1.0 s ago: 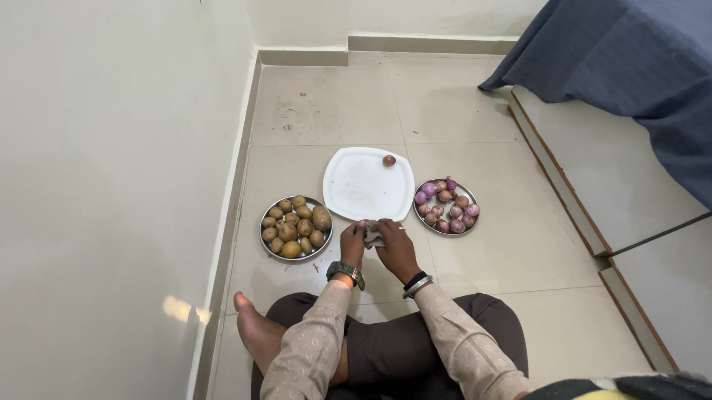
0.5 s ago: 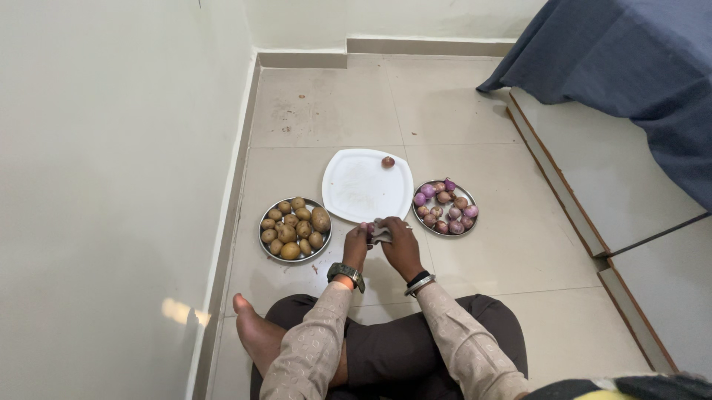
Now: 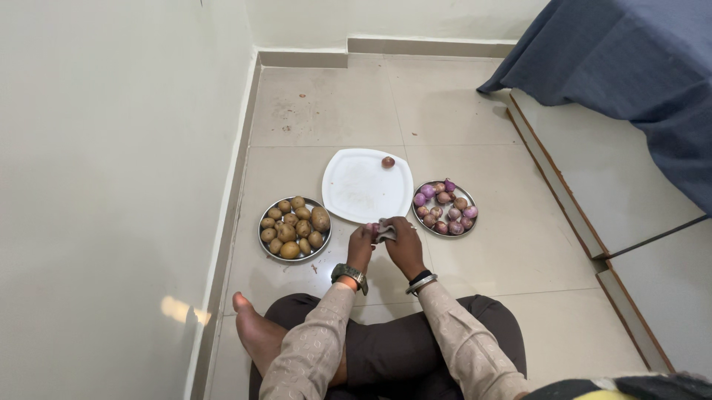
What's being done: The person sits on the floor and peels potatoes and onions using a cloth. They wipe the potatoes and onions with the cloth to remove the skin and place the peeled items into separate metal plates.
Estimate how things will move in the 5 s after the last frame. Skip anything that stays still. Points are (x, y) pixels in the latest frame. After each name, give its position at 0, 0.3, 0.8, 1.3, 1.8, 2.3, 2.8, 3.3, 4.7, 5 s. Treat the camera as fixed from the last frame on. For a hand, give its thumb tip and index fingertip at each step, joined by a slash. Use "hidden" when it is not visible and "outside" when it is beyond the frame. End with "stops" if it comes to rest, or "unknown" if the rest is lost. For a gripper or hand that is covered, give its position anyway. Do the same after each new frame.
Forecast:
grey cloth: (385, 232) (371, 239) (373, 234) (382, 231) (387, 228) (380, 231) (376, 234) (373, 235) (375, 235) (380, 234)
left hand: (368, 225)/(377, 232) (360, 222)/(362, 222) (363, 224)/(364, 225) (363, 223)/(375, 229) (366, 223)/(377, 230) (363, 220)/(374, 226) (361, 220)/(371, 227) (361, 220)/(369, 226) (367, 224)/(372, 227) (371, 224)/(378, 227)
right hand: (387, 237)/(385, 225) (375, 246)/(371, 234) (374, 240)/(373, 232) (382, 233)/(381, 224) (386, 232)/(384, 223) (381, 235)/(381, 225) (377, 236)/(377, 227) (377, 239)/(376, 229) (375, 245)/(374, 219) (372, 243)/(378, 221)

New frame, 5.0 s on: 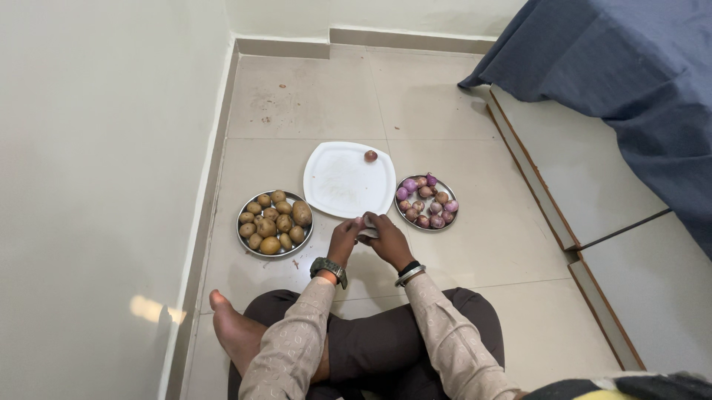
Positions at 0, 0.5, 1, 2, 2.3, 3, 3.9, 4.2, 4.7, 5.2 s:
grey cloth: (368, 229) (426, 207) (441, 206) (429, 206) (427, 206) (400, 198) (384, 218) (375, 223) (380, 221) (389, 222)
small purple onion: (360, 223) (390, 209) (417, 197) stops
reddish-brown onion: (370, 156) (370, 156) (370, 156) (370, 156) (371, 152) (386, 198) (369, 224) (362, 222) (365, 220) (375, 222)
left hand: (359, 219)/(366, 222) (360, 219)/(363, 222) (360, 222)/(361, 224) (384, 173)/(373, 157) (374, 165)/(372, 156) (388, 208)/(387, 191) (375, 233)/(369, 214) (369, 229)/(360, 212) (370, 230)/(363, 212) (378, 231)/(373, 216)
right hand: (361, 238)/(366, 216) (420, 201)/(434, 191) (449, 192)/(447, 188) (439, 195)/(432, 192) (438, 195)/(429, 194) (403, 200)/(399, 183) (385, 219)/(381, 204) (378, 227)/(376, 212) (381, 219)/(382, 206) (392, 213)/(390, 204)

